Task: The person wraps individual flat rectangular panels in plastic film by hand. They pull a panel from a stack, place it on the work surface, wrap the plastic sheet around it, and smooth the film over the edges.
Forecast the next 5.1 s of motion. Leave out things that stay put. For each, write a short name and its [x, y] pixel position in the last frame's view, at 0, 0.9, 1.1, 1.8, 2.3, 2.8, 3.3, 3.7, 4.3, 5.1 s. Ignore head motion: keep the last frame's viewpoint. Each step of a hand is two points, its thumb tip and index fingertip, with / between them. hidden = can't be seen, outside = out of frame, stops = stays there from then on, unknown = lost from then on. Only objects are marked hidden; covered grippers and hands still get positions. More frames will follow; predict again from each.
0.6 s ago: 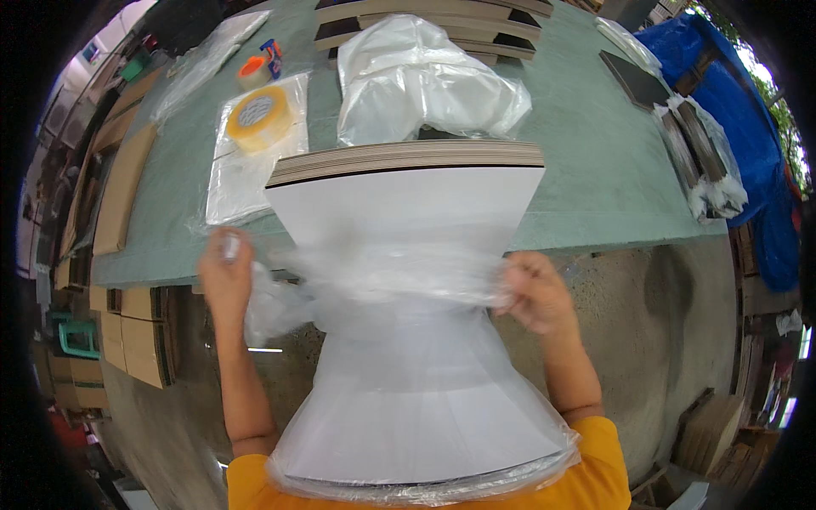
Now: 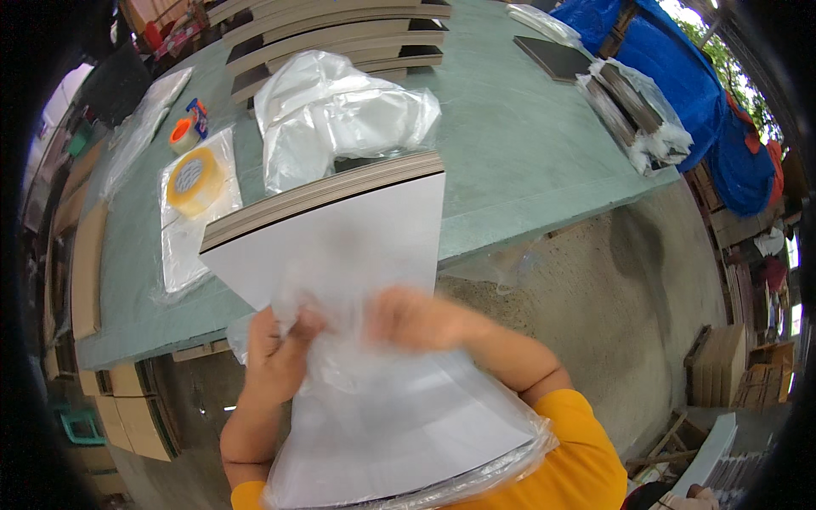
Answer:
flat panel with white and black faces: [347, 268] [347, 268] [347, 268] [334, 290] [396, 389] [374, 428] [384, 424] stops
clear plastic bag: [347, 338] [384, 317] [357, 307] [322, 268] [387, 398] [377, 431] [393, 438] stops
clear plastic bag: [242, 337] [245, 363] [216, 375] [227, 354] [269, 363] [256, 374] [348, 333] [341, 346] [351, 343] [375, 333]
left hand: [316, 314]/[322, 321] [323, 405]/[322, 394] [280, 371]/[278, 353] [200, 317]/[198, 269] [306, 360]/[310, 361] [374, 439]/[385, 429] [341, 323]/[340, 257] [336, 312]/[312, 265] [330, 320]/[309, 286] [383, 332]/[374, 294]
right hand: [410, 303]/[390, 315] [467, 308]/[457, 297] [432, 317]/[434, 312] [478, 235]/[438, 200] [442, 317]/[436, 317] [441, 440]/[397, 432] [366, 332]/[354, 310] [408, 338]/[391, 316] [430, 275]/[422, 288] [387, 288]/[396, 301]

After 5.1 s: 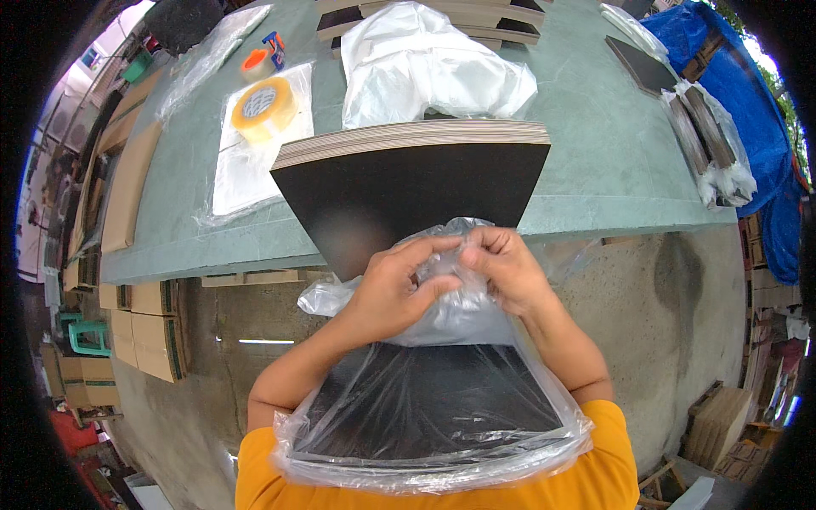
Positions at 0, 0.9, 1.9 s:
clear plastic bag: [440, 293] [452, 281] [425, 289]
left hand: [447, 294]/[447, 253] [467, 335]/[470, 307] [398, 376]/[409, 363]
right hand: [466, 249]/[470, 265] [531, 295]/[526, 248] [526, 281]/[517, 256]

